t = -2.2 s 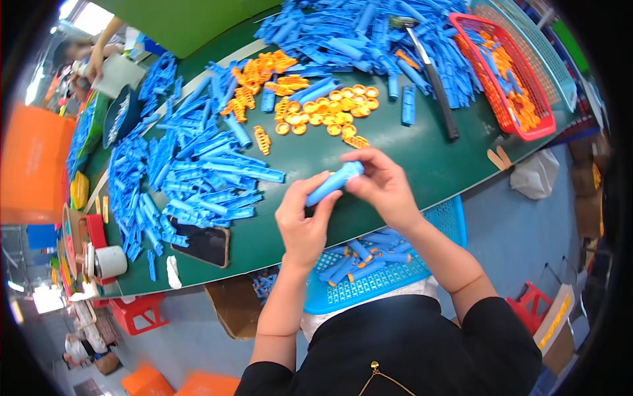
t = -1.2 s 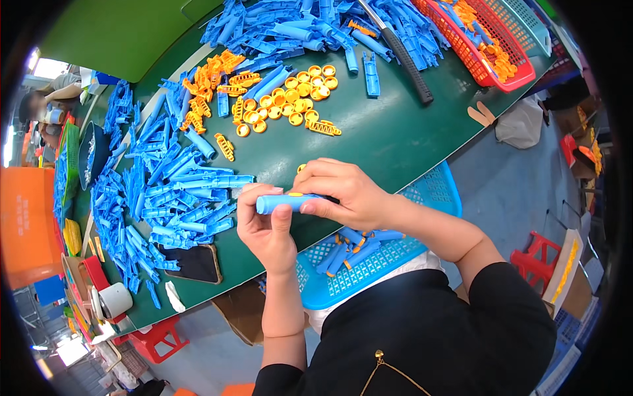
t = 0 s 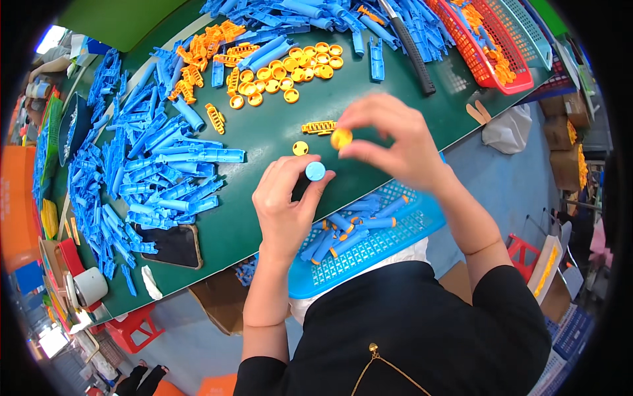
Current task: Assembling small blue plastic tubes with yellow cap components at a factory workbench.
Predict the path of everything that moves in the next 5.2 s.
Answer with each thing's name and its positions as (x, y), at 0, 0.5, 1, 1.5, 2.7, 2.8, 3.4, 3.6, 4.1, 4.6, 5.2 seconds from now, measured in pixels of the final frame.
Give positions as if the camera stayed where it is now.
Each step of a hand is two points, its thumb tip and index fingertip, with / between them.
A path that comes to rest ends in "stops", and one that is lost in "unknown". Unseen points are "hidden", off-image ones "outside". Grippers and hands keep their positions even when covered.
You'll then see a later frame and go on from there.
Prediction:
round yellow cap: (341, 139) (319, 174) (317, 174) (322, 169) hidden hidden hidden hidden hidden hidden hidden
blue tube half shell: (225, 155) (225, 155) (225, 155) (225, 155) (225, 155) (225, 155) (263, 184) (287, 202) (285, 204) (289, 208) (291, 206)
orange ribbed insert: (215, 118) (215, 118) (215, 118) (215, 118) (215, 118) (215, 118) (268, 136) (329, 179) (299, 205) (286, 203) (283, 199)
blue perforated basket: (364, 233) (364, 233) (364, 233) (364, 233) (338, 238) (337, 237) (344, 242) stops
left hand: (325, 174)/(312, 162) (322, 181)/(315, 164) (325, 184)/(317, 161) (306, 162)/(337, 160) (326, 279)/(320, 276) (322, 279)/(317, 275) (253, 199)/(267, 172) (281, 216)/(295, 193) (300, 222)/(264, 172) (304, 219)/(264, 172) (304, 219)/(273, 177)
right hand: (348, 150)/(341, 126) (328, 184)/(314, 163) (329, 182)/(316, 167) (326, 184)/(324, 165) (414, 178)/(415, 170) (399, 179)/(398, 170) (262, 130)/(257, 119) (328, 166)/(316, 153) (308, 184)/(304, 178) (291, 187)/(281, 183) (309, 212)/(297, 200)

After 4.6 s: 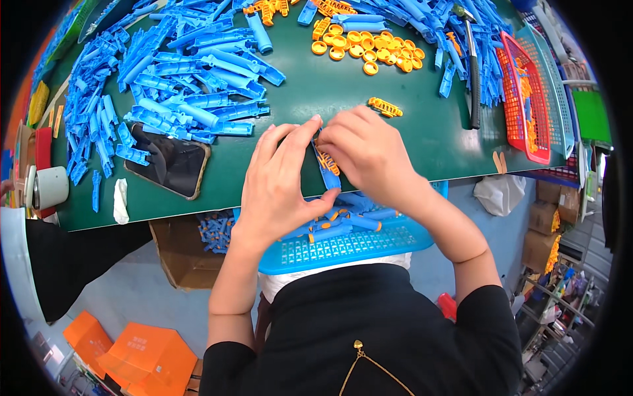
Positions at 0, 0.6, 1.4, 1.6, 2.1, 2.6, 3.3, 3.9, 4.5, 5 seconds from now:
blue tube half shell: (327, 168) (328, 168) (330, 167) (334, 176) (366, 194) (386, 146) (367, 142) (363, 153) (363, 149) (352, 150)
orange ribbed insert: (328, 161) (326, 156) (326, 159) (328, 167) (346, 198) (381, 161) (379, 152) hidden hidden hidden
blue tube cover half: (447, 80) (447, 80) (447, 80) (447, 80) (447, 80) (444, 84) (387, 135) (361, 143) (358, 146) (347, 146)
left hand: (328, 187)/(320, 121) (327, 188)/(323, 131) (326, 190)/(322, 129) (326, 188)/(325, 126) (347, 207)/(345, 183) (376, 147)/(395, 140) (358, 141)/(358, 118) (364, 149)/(360, 122) (359, 165)/(335, 138) (365, 162)/(337, 128)
right hand: (332, 150)/(327, 141) (338, 182)/(335, 164) (333, 159)/(333, 148) (328, 156)/(329, 147) (357, 204)/(353, 189) (444, 99)/(437, 84) (402, 152)/(403, 119) (366, 164)/(362, 136) (378, 158)/(380, 135) (357, 177)/(367, 139)

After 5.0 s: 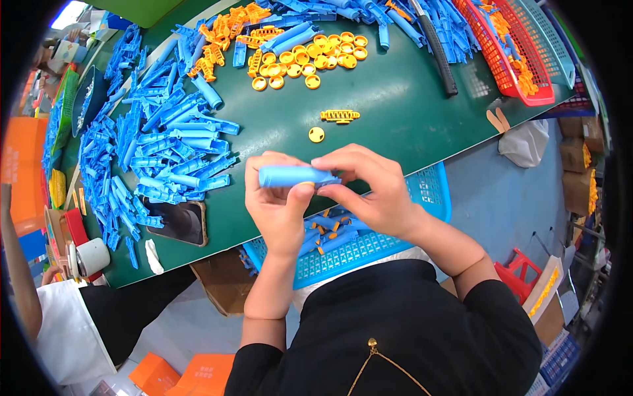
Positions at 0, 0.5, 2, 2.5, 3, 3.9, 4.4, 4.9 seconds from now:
blue tube cover half: (297, 174) (301, 182) (299, 190) hidden hidden hidden hidden hidden
round yellow cap: (316, 135) (316, 135) (316, 135) (300, 198) (296, 202) (305, 196) hidden hidden
left hand: (314, 186)/(285, 161) (309, 191)/(275, 170) (312, 192)/(297, 177) (311, 195)/(300, 175) (308, 197)/(303, 179) (294, 196)/(319, 183) (193, 175)/(191, 168) (191, 171)/(186, 165)
right hand: (323, 196)/(317, 160) (323, 191)/(327, 160) (335, 154)/(323, 137) (313, 203)/(288, 190) (314, 208)/(287, 193) (311, 208)/(298, 188) (281, 67)/(271, 61) (274, 102)/(266, 86)

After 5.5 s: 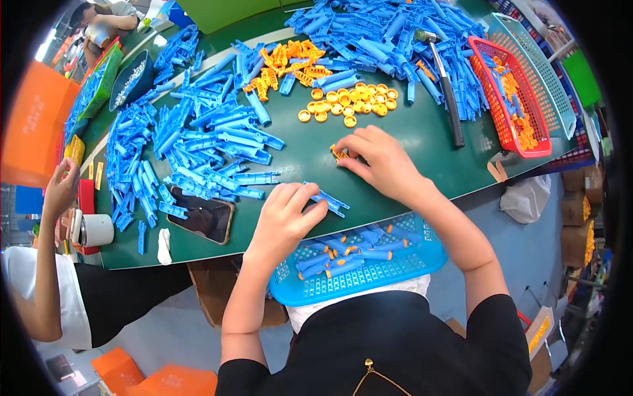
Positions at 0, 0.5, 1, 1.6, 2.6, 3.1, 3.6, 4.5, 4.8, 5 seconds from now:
orange ribbed insert: (340, 152) (347, 170) (274, 64) hidden hidden hidden hidden hidden hidden hidden
blue tube half shell: (327, 201) (320, 197) (314, 194) (327, 194) (337, 220) (331, 190) (293, 183) (313, 193) (317, 196) (315, 184)
orange ribbed insert: hidden hidden hidden (334, 195) (331, 226) (328, 204) (300, 187) (320, 196) hidden hidden
blue tube cover half: (336, 77) (336, 77) (336, 77) (336, 77) (336, 77) (336, 74) (333, 172) (317, 179) (319, 188) (318, 177)
left hand: (307, 215)/(318, 205) (334, 214)/(309, 180) (336, 208)/(309, 215) (342, 217)/(310, 161) (338, 234)/(324, 209) (327, 193)/(342, 175) (275, 178)/(290, 159) (304, 190)/(305, 171) (311, 189)/(309, 171) (299, 182)/(301, 160)
right hand: (343, 162)/(343, 151) (343, 163)/(346, 158) (269, 46)/(270, 36) (333, 182)/(336, 174) (346, 232)/(341, 220) (337, 81)/(335, 74) (345, 175)/(331, 164) (329, 199)/(319, 174) (329, 201)/(317, 178) (327, 197)/(322, 173)

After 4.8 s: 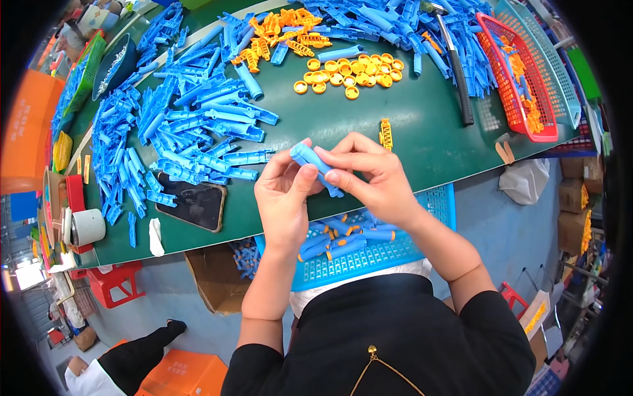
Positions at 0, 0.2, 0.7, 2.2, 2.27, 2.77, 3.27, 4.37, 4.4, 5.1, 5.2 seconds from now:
blue tube half shell: (315, 173) (313, 160) (306, 161) (312, 152) (314, 159) (329, 210) (330, 157) (339, 162) (338, 163) hidden hidden
blue tube cover half: (316, 164) (316, 151) (306, 156) (313, 156) (316, 163) (333, 211) (330, 153) hidden hidden hidden hidden
round yellow cap: (352, 92) (352, 92) (352, 92) (352, 92) (352, 92) (352, 92) (349, 102) (346, 159) stops
left hand: (308, 165)/(305, 145) (295, 158)/(295, 133) (317, 169)/(288, 150) (318, 163)/(287, 142) (327, 166)/(292, 145) (353, 195)/(342, 186) (345, 158)/(333, 147) (342, 175)/(345, 150) (345, 176)/(347, 150) (337, 152)/(361, 150) (333, 151)/(359, 148)
right hand: (328, 179)/(314, 153) (327, 174)/(320, 147) (332, 160)/(329, 140) (333, 169)/(334, 138) (336, 166)/(334, 138) (358, 157)/(337, 158) (349, 102)/(349, 95) (353, 173)/(346, 151) (353, 173)/(346, 151) (347, 169)/(338, 143) (346, 159)/(333, 138)

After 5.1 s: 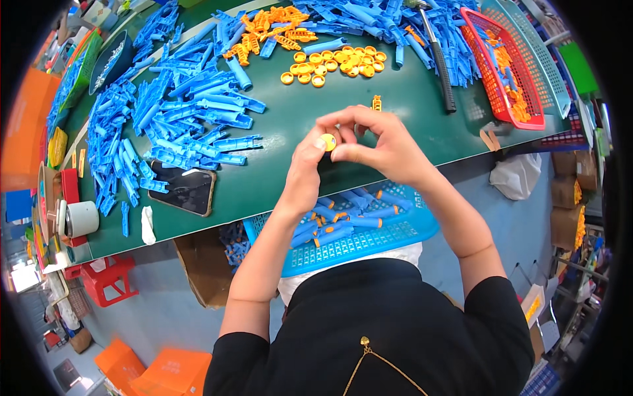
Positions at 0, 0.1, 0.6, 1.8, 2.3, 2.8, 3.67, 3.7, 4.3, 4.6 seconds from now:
blue tube half shell: hidden hidden hidden (325, 155) (321, 147) (313, 157) (351, 168) stops
orange ribbed insert: hidden hidden hidden (289, 43) (336, 120) (335, 128) (348, 164) stops
left hand: (322, 136)/(347, 137) (319, 136)/(344, 135) (326, 142)/(350, 140) (332, 174)/(302, 123) (333, 178)/(300, 116) (301, 169)/(291, 154) (354, 191)/(333, 129) stops
right hand: (332, 153)/(324, 129) (331, 143)/(319, 124) (336, 159)/(327, 133) (294, 46)/(298, 39) (344, 134)/(340, 118) (337, 118)/(336, 113) (350, 155)/(348, 148) (350, 155)/(348, 148) (351, 156)/(348, 149) (348, 158)/(344, 150)

